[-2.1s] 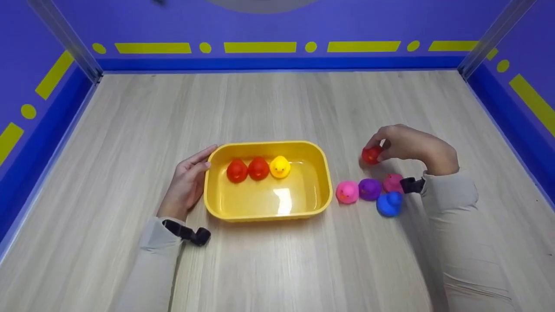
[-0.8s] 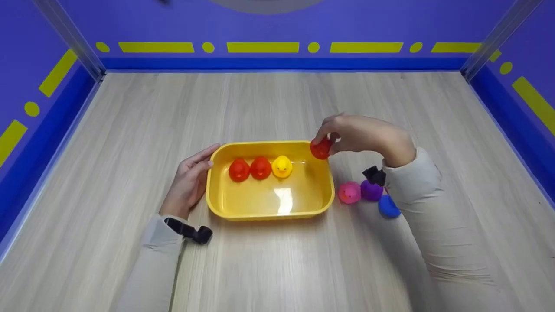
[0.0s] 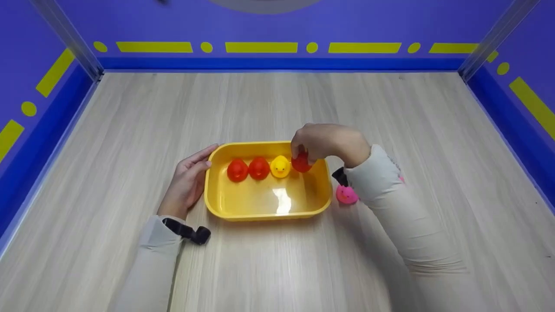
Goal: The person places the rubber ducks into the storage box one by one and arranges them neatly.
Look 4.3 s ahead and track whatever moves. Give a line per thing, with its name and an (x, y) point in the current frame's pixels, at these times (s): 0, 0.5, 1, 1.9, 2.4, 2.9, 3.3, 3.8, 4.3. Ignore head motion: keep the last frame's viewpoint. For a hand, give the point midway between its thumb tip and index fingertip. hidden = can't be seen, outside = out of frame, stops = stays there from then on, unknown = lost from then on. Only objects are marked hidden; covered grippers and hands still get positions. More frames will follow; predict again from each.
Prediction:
right hand: (307, 166) (307, 169) (306, 171) (306, 170) (306, 166) (306, 161) (317, 156) (338, 156) (350, 166)

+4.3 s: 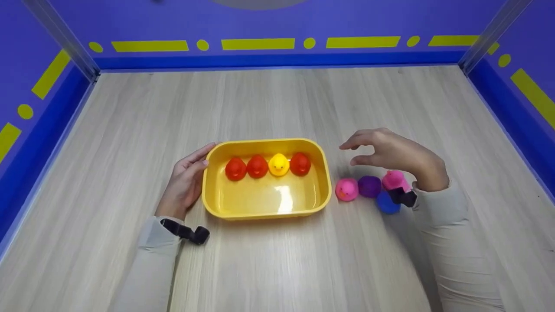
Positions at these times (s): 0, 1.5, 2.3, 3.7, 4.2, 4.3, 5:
pink rubber duck: (347, 189) (347, 190) (347, 185) (337, 160) (320, 157) (316, 157) (288, 163)
right hand: (349, 162) (349, 195) (349, 188) (341, 167) (323, 163) (320, 163) (291, 167)

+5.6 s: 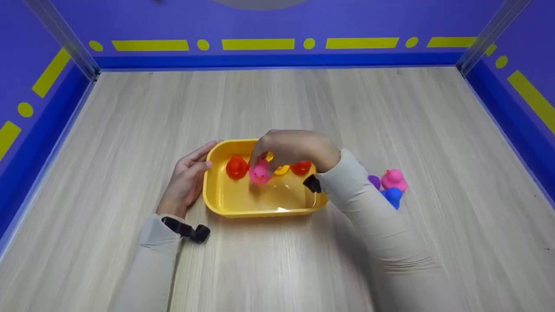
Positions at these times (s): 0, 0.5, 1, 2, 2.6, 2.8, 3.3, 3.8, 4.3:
pink rubber duck: (260, 172) (238, 186) stops
right hand: (264, 177) (243, 189) (241, 192) (240, 192) (245, 188) (255, 183) (303, 163) (341, 162) (369, 166)

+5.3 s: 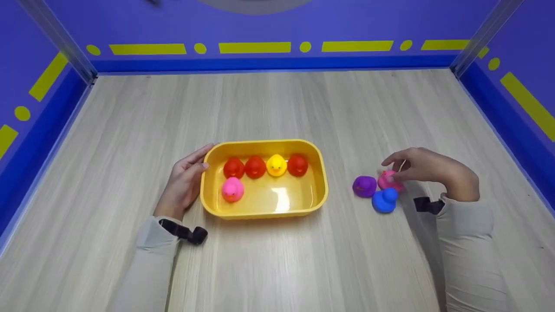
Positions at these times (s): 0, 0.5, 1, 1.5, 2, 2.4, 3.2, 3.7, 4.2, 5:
pink rubber duck: (389, 180) (389, 180) (386, 176) (376, 173) (366, 166) (357, 158) (325, 150) (302, 157) (282, 167) (258, 186)
right hand: (389, 176) (389, 178) (387, 176) (380, 174) (370, 169) (359, 164) (329, 158) (306, 164) (286, 172) (265, 187)

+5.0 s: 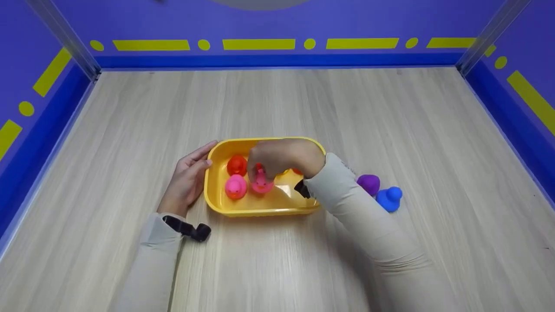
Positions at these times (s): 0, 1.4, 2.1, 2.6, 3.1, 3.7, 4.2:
right hand: (269, 184) (292, 172) (349, 176) (365, 184) (369, 189) stops

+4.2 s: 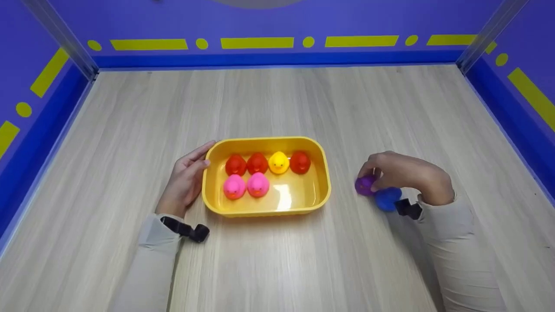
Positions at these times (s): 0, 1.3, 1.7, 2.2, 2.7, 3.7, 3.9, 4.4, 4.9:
purple rubber duck: (366, 185) (356, 176) (350, 167) (340, 156) (314, 159) (282, 177) (281, 179) stops
right hand: (368, 190) (360, 182) (353, 176) (343, 166) (318, 168) (291, 180) (291, 182) (289, 185) (287, 185)

